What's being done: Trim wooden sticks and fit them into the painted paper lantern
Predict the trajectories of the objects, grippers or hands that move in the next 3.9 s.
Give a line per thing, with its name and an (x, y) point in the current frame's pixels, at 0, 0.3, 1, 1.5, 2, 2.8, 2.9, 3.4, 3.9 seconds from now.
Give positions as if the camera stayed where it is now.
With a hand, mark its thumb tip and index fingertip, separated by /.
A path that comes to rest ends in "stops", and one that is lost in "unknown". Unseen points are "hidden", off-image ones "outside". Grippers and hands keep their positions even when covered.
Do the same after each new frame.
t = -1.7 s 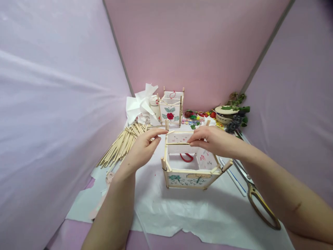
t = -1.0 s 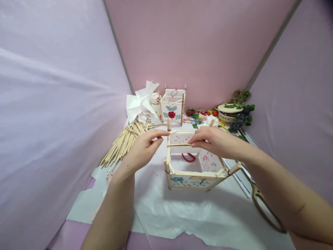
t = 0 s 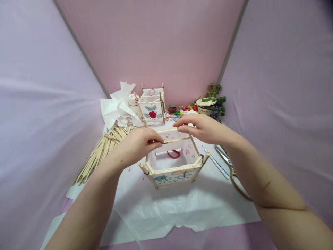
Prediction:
left hand: (162, 144)/(165, 146) (162, 144)/(164, 145) (162, 144)/(165, 145) (163, 144)/(167, 144) (129, 130)/(129, 122) (148, 150)/(147, 145) (148, 151)/(148, 146) stops
right hand: (179, 130)/(173, 131) (203, 129)/(196, 130) (197, 145)/(193, 149) (197, 146)/(194, 150) (201, 141)/(195, 132) (197, 141)/(194, 139) (197, 142)/(193, 140) stops

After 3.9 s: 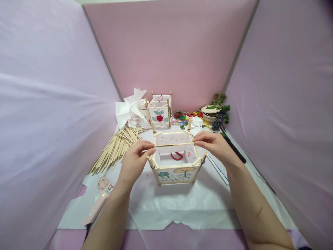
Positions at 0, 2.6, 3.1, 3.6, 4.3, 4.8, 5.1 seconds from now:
painted paper lantern with moon and tree drawings: (175, 160) (175, 160) (176, 160) (173, 147) (175, 152) stops
thin wooden stick: (174, 144) (173, 144) (175, 145) (173, 146) (175, 151) stops
left hand: (155, 149)/(154, 146) (158, 147)/(158, 153) (155, 146)/(154, 156) (156, 152)/(149, 155) (157, 155)/(151, 162) stops
right hand: (196, 143)/(194, 143) (193, 141)/(197, 142) (193, 138)/(196, 146) (192, 146)/(194, 146) (193, 152)/(197, 150) (193, 153)/(195, 150) (193, 153)/(194, 149)

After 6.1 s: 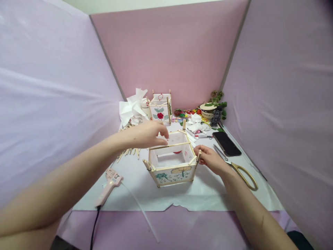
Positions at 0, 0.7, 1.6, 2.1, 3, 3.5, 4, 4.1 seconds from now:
painted paper lantern with moon and tree drawings: (172, 160) (171, 160) (165, 163) (163, 165) (164, 163) (161, 162) (173, 164) (173, 164)
thin wooden stick: (170, 145) (169, 142) (161, 144) (162, 149) (161, 149) (159, 150) (172, 151) (172, 150)
left hand: (167, 143)/(166, 141) (167, 144)/(168, 146) (161, 146)/(162, 147) (160, 151)/(159, 151) (162, 142)/(161, 138) (140, 147)/(136, 161) unknown
right hand: (195, 150)/(196, 154) (194, 156)/(195, 159) (194, 158)/(195, 160) (194, 158)/(194, 161) (195, 154)/(196, 157) (182, 143)/(187, 156) (194, 145)/(193, 157) (192, 145)/(194, 157)

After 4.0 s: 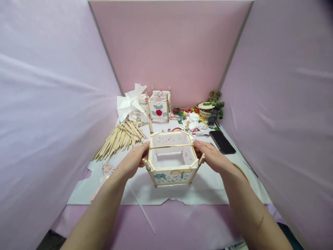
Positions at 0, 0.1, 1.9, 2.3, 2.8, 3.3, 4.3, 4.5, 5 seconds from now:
painted paper lantern with moon and tree drawings: (172, 159) (172, 159) (171, 167) (171, 167) (170, 168) (171, 164) (173, 158) (179, 154) (180, 160)
thin wooden stick: (171, 146) (171, 146) (170, 148) (170, 146) (169, 148) (170, 145) (171, 140) (173, 141) (178, 145)
right hand: (193, 141)/(192, 152) (192, 141)/(193, 152) (189, 141)/(198, 151) (187, 143)/(194, 152) (185, 145)/(193, 151) unknown

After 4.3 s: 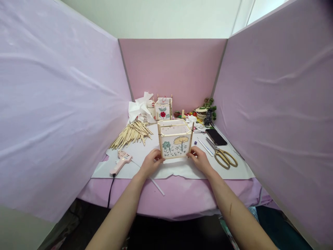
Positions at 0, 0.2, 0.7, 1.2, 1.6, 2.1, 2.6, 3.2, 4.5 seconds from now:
painted paper lantern with moon and tree drawings: (175, 140) (180, 136) (181, 141) (181, 147) (178, 148) (157, 139) (156, 135) (160, 135) hidden
thin wooden stick: (174, 126) (175, 127) (179, 130) (183, 133) (179, 134) (154, 127) hidden hidden hidden
left hand: (164, 159)/(163, 159) (172, 162)/(173, 156) (179, 175)/(185, 172) (164, 156)/(160, 147) (160, 154)/(165, 153) (144, 148)/(150, 146) (145, 147)/(150, 145) (149, 147)/(154, 146) unknown
right hand: (189, 154)/(189, 155) (194, 148)/(192, 147) (194, 147)/(191, 144) (192, 149)/(190, 146) (192, 148)/(189, 145) (192, 148)/(190, 148) (191, 149)/(189, 152) (191, 151)/(189, 153) (172, 146)/(171, 149)

